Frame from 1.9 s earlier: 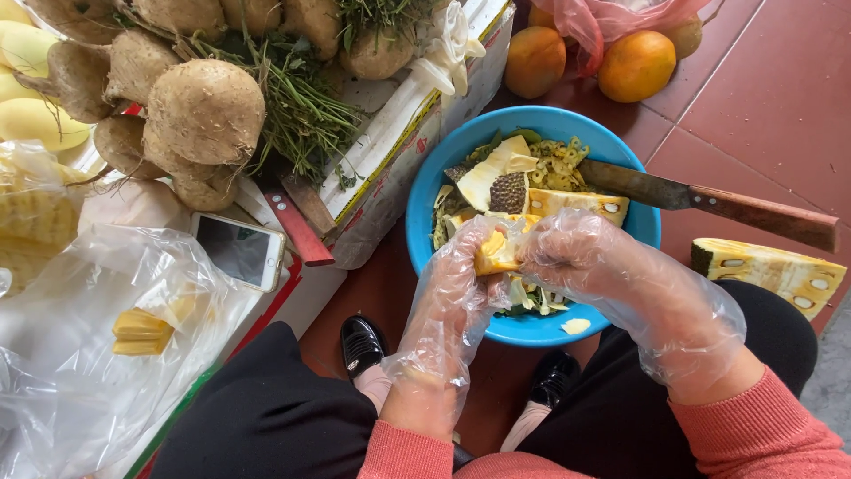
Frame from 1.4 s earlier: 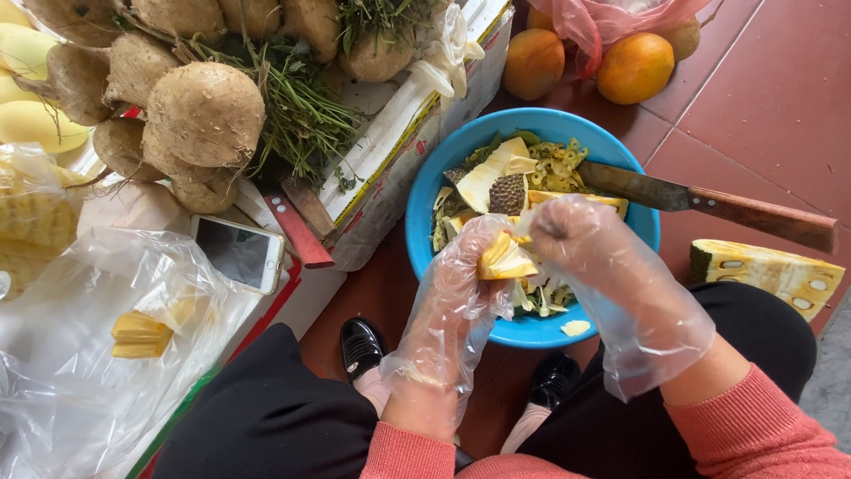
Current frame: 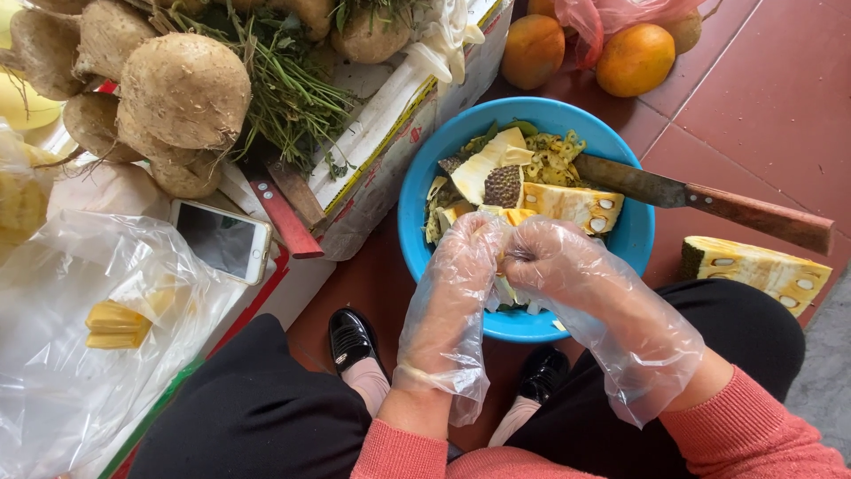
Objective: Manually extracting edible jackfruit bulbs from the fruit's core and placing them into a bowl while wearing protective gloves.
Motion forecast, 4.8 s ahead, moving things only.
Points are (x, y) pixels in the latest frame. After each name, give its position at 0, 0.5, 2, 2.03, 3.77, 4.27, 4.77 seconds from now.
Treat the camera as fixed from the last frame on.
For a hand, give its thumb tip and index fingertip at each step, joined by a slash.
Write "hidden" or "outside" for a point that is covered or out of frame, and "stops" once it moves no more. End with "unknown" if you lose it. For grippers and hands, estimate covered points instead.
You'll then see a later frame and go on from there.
yellow jackfruit bulb: (503, 247) (504, 252) (497, 257) (497, 257) outside (168, 283) (168, 283)
left hand: (499, 225)/(507, 220) (501, 224)/(501, 216) (482, 240)/(482, 225) (480, 241)/(482, 224) outside (49, 265)/(60, 251) unknown
right hand: (508, 270)/(512, 277) (516, 270)/(512, 273) (532, 244)/(525, 240) (532, 247)/(525, 241) (540, 183)/(526, 159) unknown

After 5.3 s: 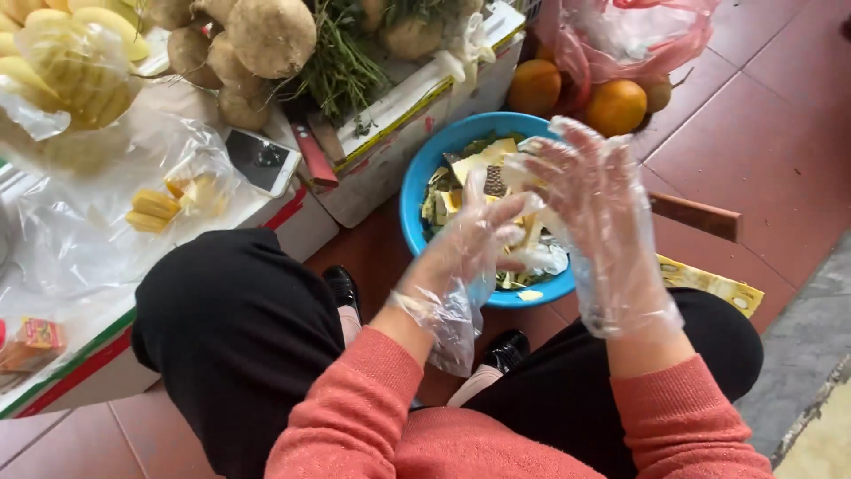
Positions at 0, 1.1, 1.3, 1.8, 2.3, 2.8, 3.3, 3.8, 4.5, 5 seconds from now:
jackfruit chunk with pale fibers: (448, 205) (451, 197) (467, 184) (526, 137) (554, 148) (573, 144) (582, 131) (555, 150) (555, 145) (542, 163)
left hand: (516, 202)/(488, 165) outside outside (454, 124)/(449, 118) (544, 83)/(552, 114) (585, 72)/(585, 85) (573, 106)/(589, 109) (534, 112)/(551, 127) (551, 131)/(540, 125) (543, 144)/(525, 137)
right hand: (624, 148)/(559, 127) (447, 211)/(451, 210) (465, 209)/(463, 212) (537, 169)/(550, 148) (618, 162)/(657, 105) (589, 190)/(594, 163) (601, 161)/(581, 144) (641, 122)/(629, 111) (591, 140)/(584, 119) (565, 164)/(559, 138)

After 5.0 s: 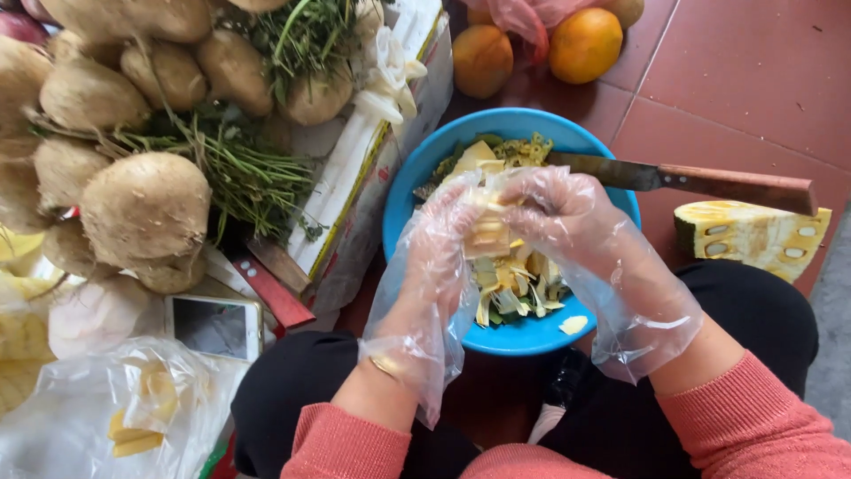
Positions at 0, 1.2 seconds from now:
jackfruit chunk with pale fibers: (488, 226) (407, 189)
left hand: (482, 201)/(462, 182) (368, 180)/(391, 158)
right hand: (514, 224)/(497, 196) (510, 155)/(491, 124)

